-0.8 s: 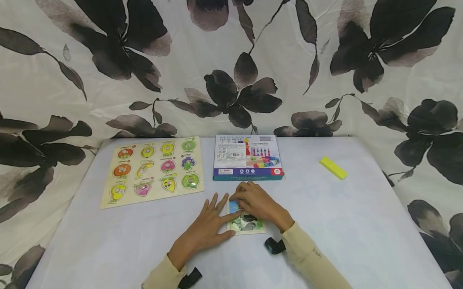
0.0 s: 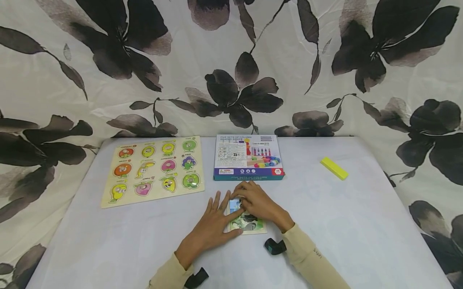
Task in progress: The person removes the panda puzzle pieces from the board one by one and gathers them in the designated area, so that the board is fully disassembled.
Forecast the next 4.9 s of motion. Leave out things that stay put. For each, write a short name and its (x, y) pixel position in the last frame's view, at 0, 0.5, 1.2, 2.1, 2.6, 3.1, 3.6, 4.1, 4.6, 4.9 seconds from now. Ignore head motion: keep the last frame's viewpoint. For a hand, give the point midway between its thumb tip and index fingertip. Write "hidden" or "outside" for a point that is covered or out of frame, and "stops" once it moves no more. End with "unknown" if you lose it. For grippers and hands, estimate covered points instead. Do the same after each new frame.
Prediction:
blue sky corner puzzle piece: (235, 206) (235, 205) (236, 202) (274, 199) (273, 200) hidden hidden hidden hidden hidden
right hand: (230, 198) (230, 199) (231, 196) (268, 194) (268, 194) (249, 193) (232, 202) (233, 203) (237, 200) (239, 200)

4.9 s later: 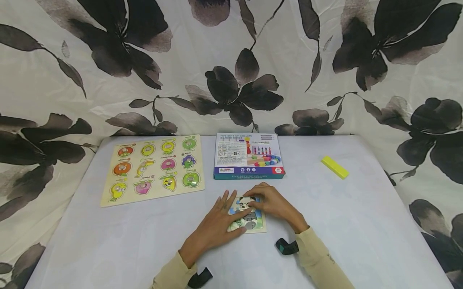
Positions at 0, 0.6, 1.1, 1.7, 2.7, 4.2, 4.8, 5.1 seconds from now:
panda face puzzle piece: (247, 201) (246, 200) (249, 196) (284, 191) (289, 197) stops
right hand: (239, 199) (239, 197) (246, 191) (280, 186) (284, 191) (245, 199) stops

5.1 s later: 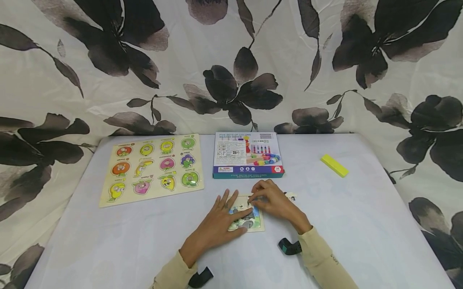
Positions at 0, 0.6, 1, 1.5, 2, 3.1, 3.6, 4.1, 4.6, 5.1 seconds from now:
panda ear corner puzzle piece: (255, 201) (254, 200) (254, 200) (270, 192) (302, 191) hidden (300, 195) stops
right hand: (244, 202) (244, 202) (246, 198) (264, 186) (297, 187) (272, 183) (227, 206) stops

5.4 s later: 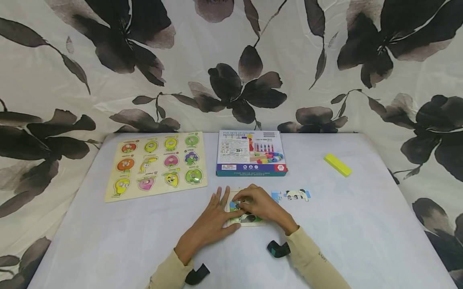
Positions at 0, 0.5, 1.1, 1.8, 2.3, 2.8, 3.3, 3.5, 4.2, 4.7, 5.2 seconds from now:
blue and green edge puzzle piece: (234, 206) (235, 206) (238, 202) (277, 200) (280, 210) (279, 210) (279, 210) (280, 209) hidden hidden hidden
right hand: (230, 202) (230, 202) (234, 197) (272, 196) (276, 204) (273, 204) (273, 204) (273, 203) (245, 196) stops

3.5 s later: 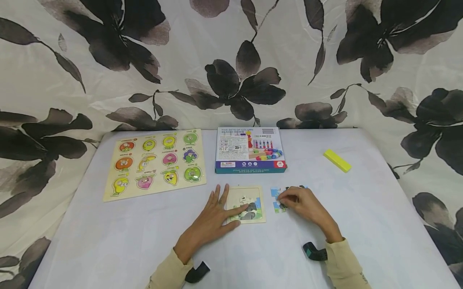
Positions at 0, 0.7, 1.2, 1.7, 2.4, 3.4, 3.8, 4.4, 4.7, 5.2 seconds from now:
panda body puzzle piece: (245, 204) (245, 204) (245, 204) (246, 202) (247, 201) (246, 201) (248, 197) (285, 196) (294, 198) (296, 203)
right hand: (272, 200) (245, 194) (241, 195) (242, 194) (242, 194) (239, 197) (244, 190) (279, 188) (289, 193) (291, 198)

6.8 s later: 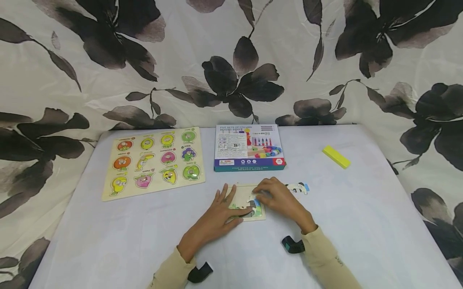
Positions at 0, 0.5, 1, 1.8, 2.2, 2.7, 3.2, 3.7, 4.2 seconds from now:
panda arm edge puzzle piece: (256, 202) (256, 202) (256, 202) (255, 202) (255, 201) (255, 201) (255, 200) (254, 199) (274, 189)
right hand: (248, 194) (245, 198) (245, 197) (245, 197) (247, 200) (248, 198) (248, 197) (249, 194) (267, 185)

